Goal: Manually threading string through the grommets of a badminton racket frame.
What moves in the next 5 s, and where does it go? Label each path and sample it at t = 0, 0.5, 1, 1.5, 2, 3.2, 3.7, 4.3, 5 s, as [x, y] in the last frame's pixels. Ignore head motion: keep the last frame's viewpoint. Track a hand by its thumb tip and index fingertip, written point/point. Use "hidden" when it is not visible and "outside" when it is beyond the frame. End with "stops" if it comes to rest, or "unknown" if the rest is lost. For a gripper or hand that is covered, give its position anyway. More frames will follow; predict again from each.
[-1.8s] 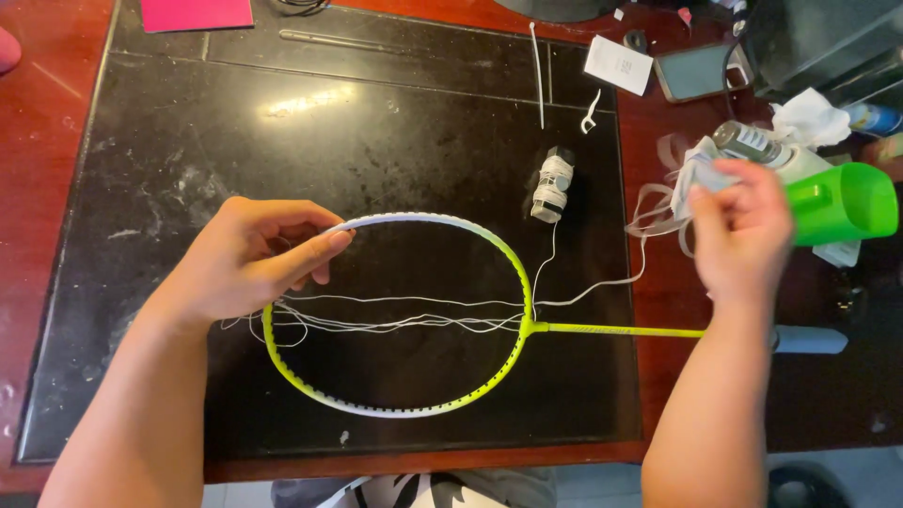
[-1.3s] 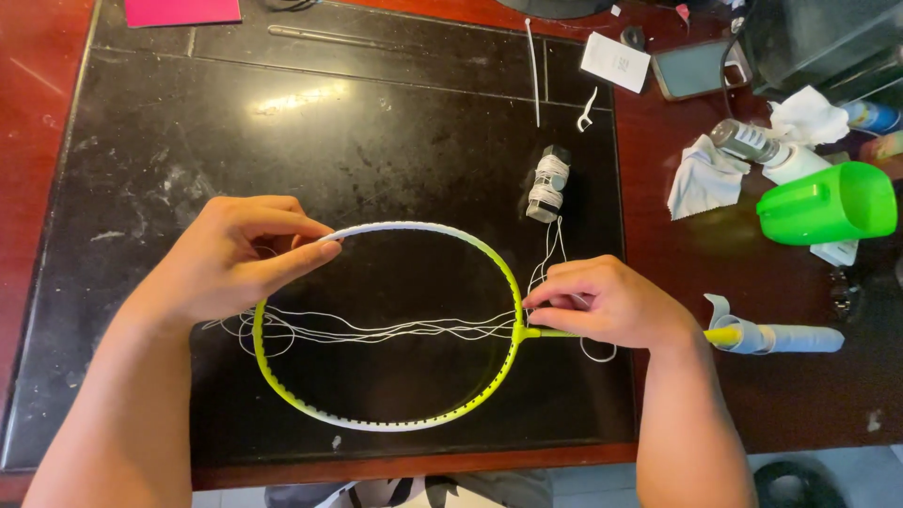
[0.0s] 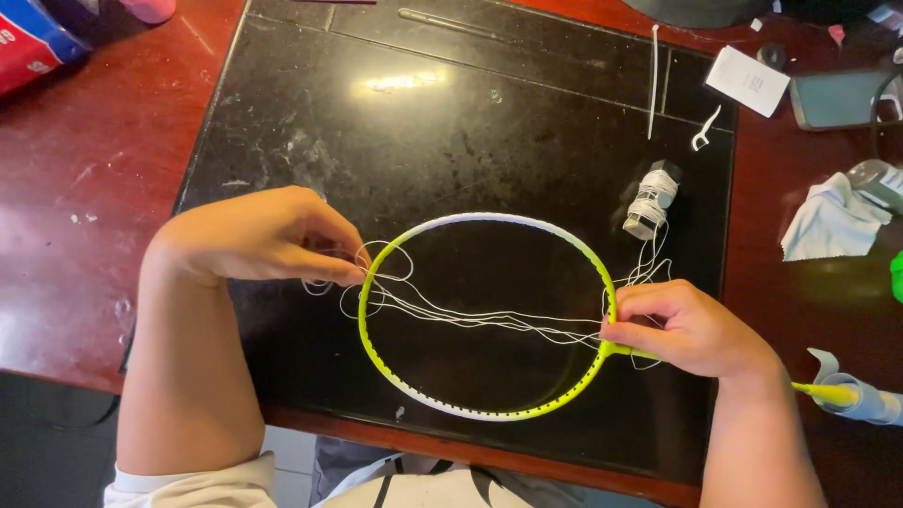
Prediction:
yellow and white badminton racket: [607, 347] [609, 346] [607, 351] [603, 353] [599, 343] [601, 336] [608, 317] [613, 343] [600, 343]
white racket string: [487, 319] [468, 314] [472, 318] [502, 323] [546, 325] [588, 314] [594, 299] [594, 315] [579, 330]
left hand: [365, 284]/[368, 280] [316, 210]/[293, 239] [193, 94]/[181, 96] [440, 243]/[429, 244] [429, 234]/[423, 244] [392, 244]/[446, 207] [340, 243]/[386, 226] [360, 229]/[406, 229] [436, 234]/[421, 251]
right hand: [607, 336]/[609, 347] [612, 332]/[612, 347] [612, 338]/[617, 353] [648, 325]/[639, 325] outside [752, 274]/[770, 298] [821, 255]/[830, 271] [881, 237]/[889, 269] [778, 260]/[800, 250]

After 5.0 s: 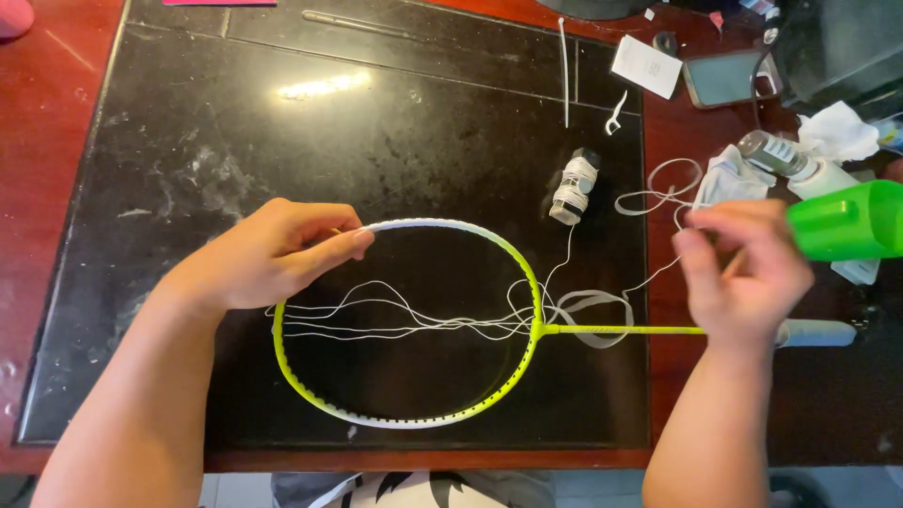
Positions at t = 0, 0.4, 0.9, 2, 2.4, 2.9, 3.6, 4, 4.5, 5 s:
white racket string: [522, 317] [493, 320] [520, 316] [536, 310] [537, 309] [570, 290] [566, 291] [580, 278] [593, 262] [587, 276]
left hand: [365, 241]/[353, 260] [371, 231]/[351, 248] [374, 234]/[344, 255] [376, 246]/[335, 270] [367, 241]/[322, 267] [365, 235]/[331, 266] [389, 260]/[361, 270] [397, 274]/[355, 266] [466, 256]/[448, 250] [562, 276]/[568, 261]
right hand: [683, 231]/[700, 220] [558, 316]/[554, 307] [643, 277]/[633, 287] [681, 267]/[678, 280] [691, 255]/[683, 264] [753, 228]/[729, 261] [641, 232]/[649, 249] [728, 206]/[705, 171] [724, 244]/[701, 157] [638, 265]/[604, 187]

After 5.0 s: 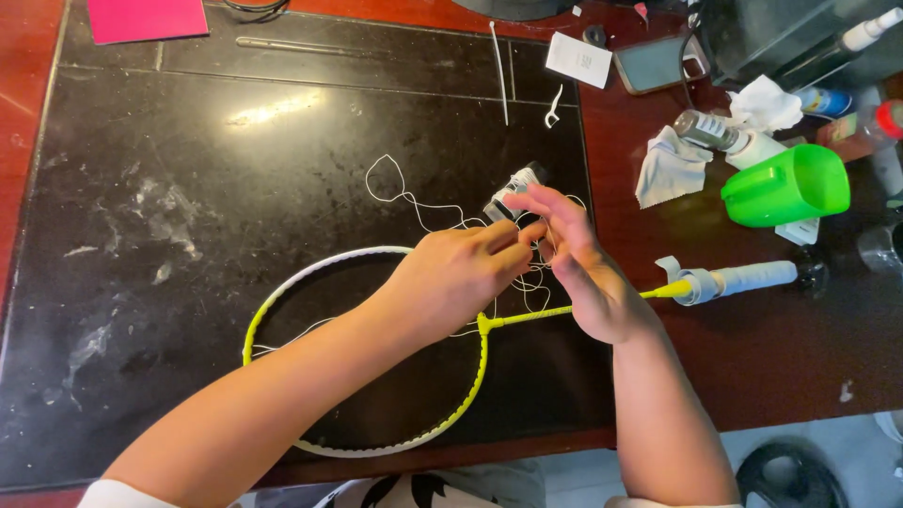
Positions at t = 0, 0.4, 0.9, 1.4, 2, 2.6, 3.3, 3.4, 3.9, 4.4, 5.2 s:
yellow and white badminton racket: [484, 323] [484, 323] [491, 327] [499, 322] [500, 321] [504, 322] stops
white racket string: [529, 275] [490, 258] [481, 268] [483, 273] [464, 277] [450, 263] [461, 291] [462, 291] [453, 260] [473, 293] [444, 277]
left hand: [509, 278]/[512, 262] [472, 277]/[464, 264] [364, 266]/[360, 253] [364, 258]/[362, 247] [367, 254]/[365, 245] [476, 314]/[460, 312] [424, 284]/[431, 273] [433, 295]/[437, 283] [488, 306]/[469, 312] [384, 227]/[389, 241] [475, 359]/[445, 336]
right hand: [567, 260]/[535, 187] [496, 277]/[492, 264] [502, 297]/[501, 292] [508, 295]/[506, 291] [489, 301]/[484, 300] [490, 294]/[489, 297] [497, 303]/[499, 300] [497, 307]/[500, 301] [499, 292]/[498, 297] [497, 312]/[496, 300] [491, 301]/[497, 300]

